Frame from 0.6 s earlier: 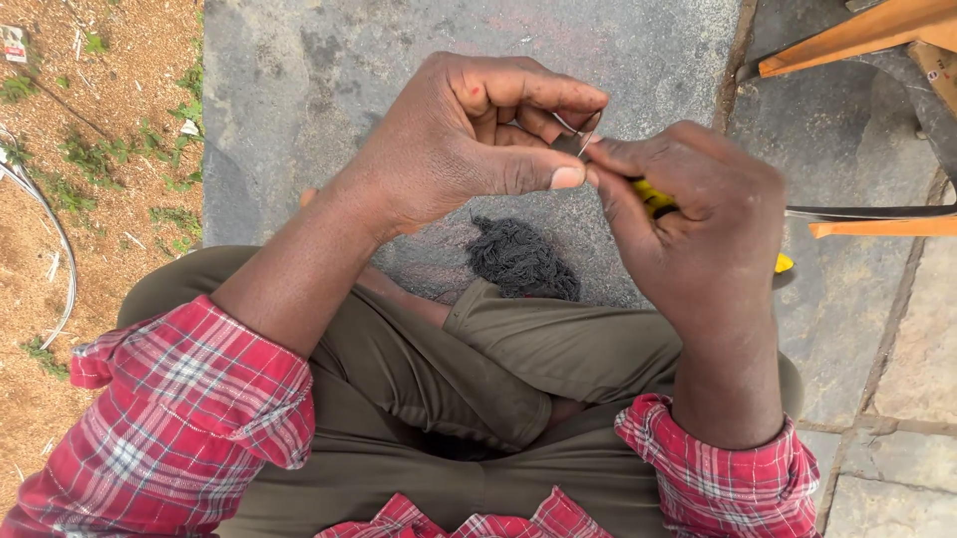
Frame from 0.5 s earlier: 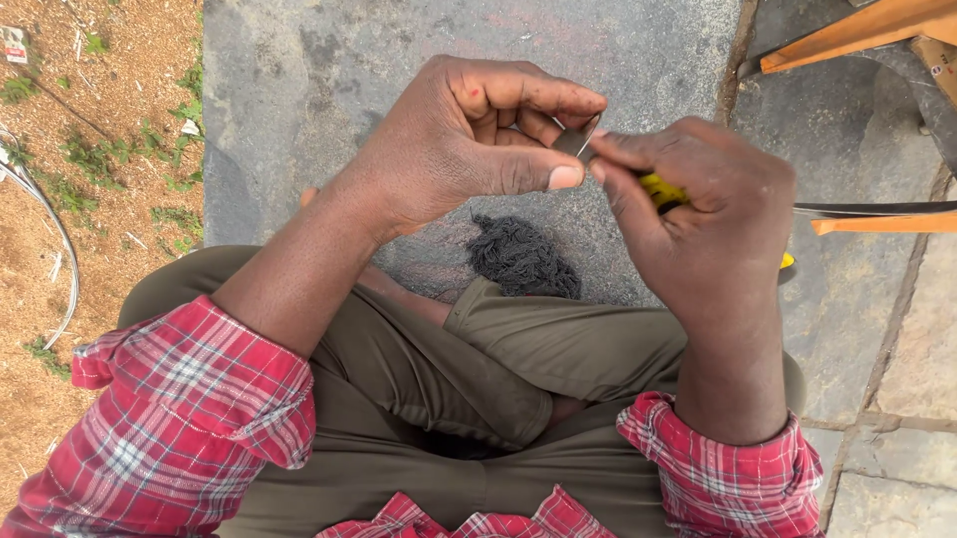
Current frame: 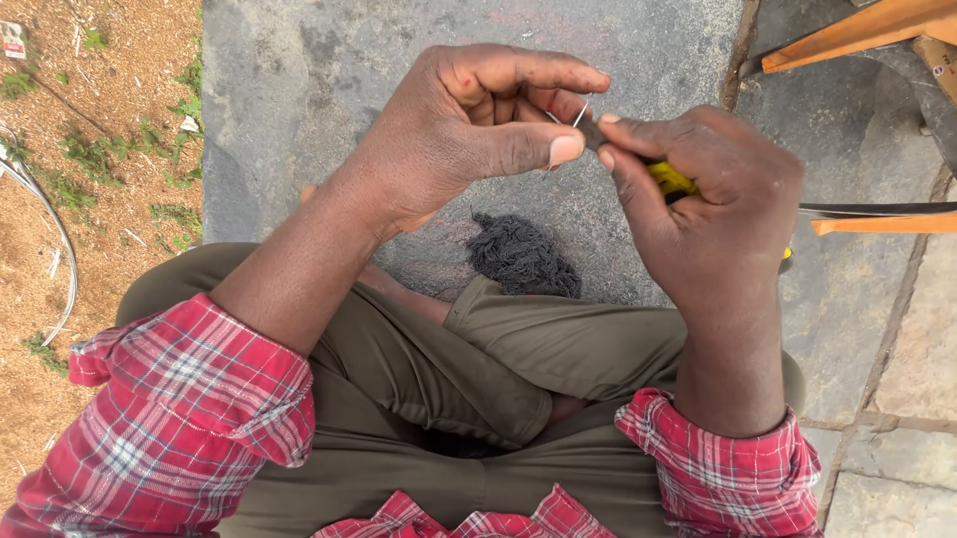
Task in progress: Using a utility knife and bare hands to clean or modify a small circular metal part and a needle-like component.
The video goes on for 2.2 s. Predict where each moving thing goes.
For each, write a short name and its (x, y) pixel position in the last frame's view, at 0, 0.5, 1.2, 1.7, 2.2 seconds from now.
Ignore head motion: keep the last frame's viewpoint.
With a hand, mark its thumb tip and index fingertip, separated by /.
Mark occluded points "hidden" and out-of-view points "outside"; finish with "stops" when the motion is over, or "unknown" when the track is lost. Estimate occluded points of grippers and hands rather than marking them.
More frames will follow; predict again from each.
right hand: (611, 149)/(614, 127) (595, 162)/(607, 138) (602, 157)/(614, 144) (594, 158)/(608, 136) (588, 169)/(600, 141)

